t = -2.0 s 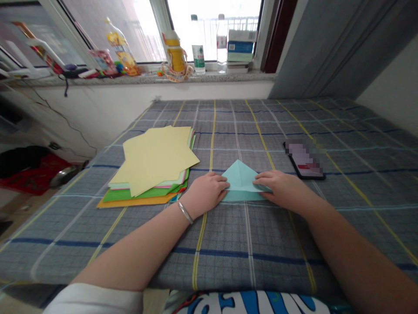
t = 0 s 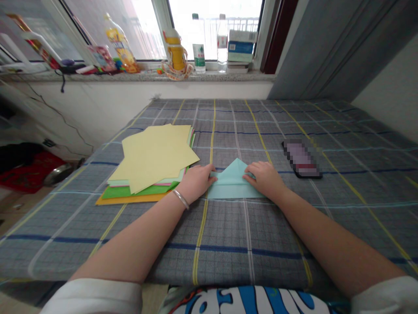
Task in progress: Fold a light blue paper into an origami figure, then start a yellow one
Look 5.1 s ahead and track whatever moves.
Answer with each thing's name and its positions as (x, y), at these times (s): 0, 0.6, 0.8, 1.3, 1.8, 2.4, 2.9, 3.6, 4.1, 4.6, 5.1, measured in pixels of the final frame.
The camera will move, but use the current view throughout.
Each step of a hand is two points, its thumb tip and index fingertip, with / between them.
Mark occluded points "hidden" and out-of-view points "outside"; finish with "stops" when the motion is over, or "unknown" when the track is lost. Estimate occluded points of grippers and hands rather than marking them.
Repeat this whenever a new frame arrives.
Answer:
light blue origami paper: (237, 181) (241, 182) (242, 182) (244, 179) stops
left hand: (215, 178)/(214, 173) (238, 197)/(244, 179) (239, 201)/(245, 181) (242, 202)/(247, 182) (244, 204)/(251, 184) (244, 206)/(246, 184) (245, 205)/(246, 185) (245, 205)/(245, 188) (244, 206)/(245, 188) (246, 202)/(247, 187) (237, 195)/(241, 187)
right hand: (244, 176)/(247, 175) (244, 176)/(246, 174) (247, 173)/(250, 173) (264, 176)/(273, 179) (265, 177)/(272, 179) (252, 188)/(247, 187) (251, 186)/(249, 185) (274, 182)/(273, 188) (284, 179)/(284, 185) (253, 178)/(246, 166) (256, 178)/(248, 165)

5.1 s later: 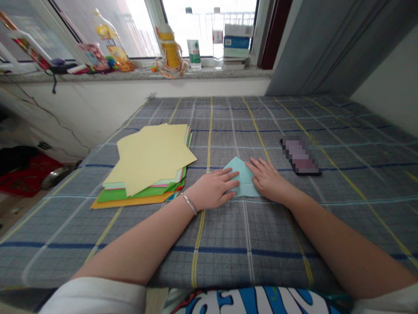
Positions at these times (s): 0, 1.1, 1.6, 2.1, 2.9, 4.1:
light blue origami paper: (243, 179) (237, 180) (237, 180) (238, 180) (239, 180) (254, 156)
left hand: (235, 195)/(239, 186) (206, 188)/(214, 190) (203, 187)/(204, 191) (206, 180)/(206, 184) (218, 178)/(220, 177) (229, 178)/(228, 167)
right hand: (254, 177)/(247, 163) (254, 177)/(247, 163) (256, 177)/(248, 163) (261, 178)/(259, 161) (263, 169)/(259, 164) (268, 157)/(268, 161)

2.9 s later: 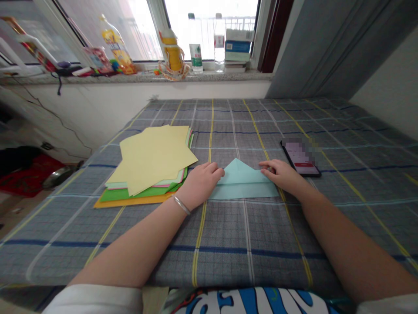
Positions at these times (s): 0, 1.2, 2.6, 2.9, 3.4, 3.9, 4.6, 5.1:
light blue origami paper: (240, 181) (254, 158) (240, 167) (241, 165) (240, 177) (240, 179) (238, 178) (238, 175)
left hand: (219, 179)/(220, 177) (229, 179)/(229, 168) (218, 170)/(217, 170) (215, 164)/(210, 157) (215, 171)/(215, 166) (215, 174)/(216, 169) (228, 187)/(236, 182) (234, 198)/(239, 184)
right hand: (263, 170)/(259, 165) (268, 158)/(269, 163) (264, 164)/(261, 162) (264, 163)/(261, 165) (263, 171)/(268, 179) (264, 175)/(275, 179) (249, 193)/(242, 183) (248, 191)/(242, 190)

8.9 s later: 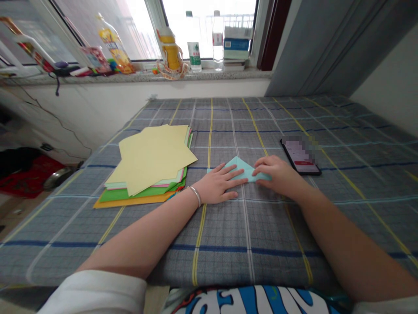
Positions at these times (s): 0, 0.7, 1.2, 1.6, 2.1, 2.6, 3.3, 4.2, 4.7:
left hand: (237, 196)/(248, 181) (237, 196)/(246, 183) (237, 196)/(246, 184) (236, 196)/(245, 183) (237, 197)/(246, 184) (228, 189)/(244, 183) (219, 187)/(229, 186) unknown
right hand: (259, 180)/(254, 176) (253, 183)/(252, 187) (263, 181)/(263, 187) (276, 179)/(275, 186) (255, 173)/(249, 165) (249, 176)/(244, 162) (249, 177)/(246, 158) stops

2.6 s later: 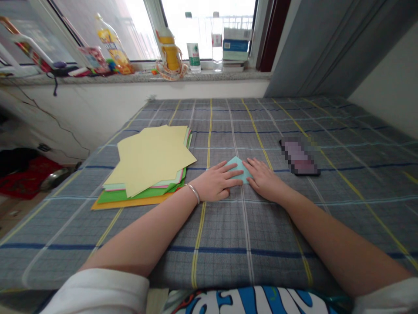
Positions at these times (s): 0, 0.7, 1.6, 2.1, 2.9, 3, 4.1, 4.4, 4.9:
left hand: (228, 190)/(243, 184) (218, 188)/(229, 187) unknown
right hand: (249, 177)/(244, 163) (249, 178)/(245, 159) (249, 178)/(246, 159) (250, 178)/(247, 159) (249, 179)/(246, 159) (247, 184)/(244, 161) (244, 193)/(239, 191) (240, 193)/(239, 191) (240, 176)/(238, 166)

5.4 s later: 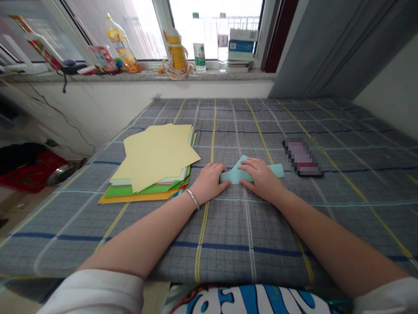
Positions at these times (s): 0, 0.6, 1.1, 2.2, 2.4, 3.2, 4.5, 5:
light blue origami paper: (241, 172) (246, 168) (249, 173) (252, 167) (251, 166) (256, 166) stops
left hand: (230, 182)/(226, 176) (228, 179)/(230, 183) (228, 185)/(228, 180) (230, 189)/(229, 180) (229, 189)/(232, 166) (230, 186)/(232, 172) (229, 191)/(235, 188) (224, 191)/(225, 192)
right hand: (242, 181)/(239, 169) (260, 169)/(255, 171) (258, 183)/(256, 182) (243, 192)/(234, 175) (238, 191)/(231, 176) (236, 181)/(241, 184) (239, 181)/(238, 183) (242, 183)/(236, 186)

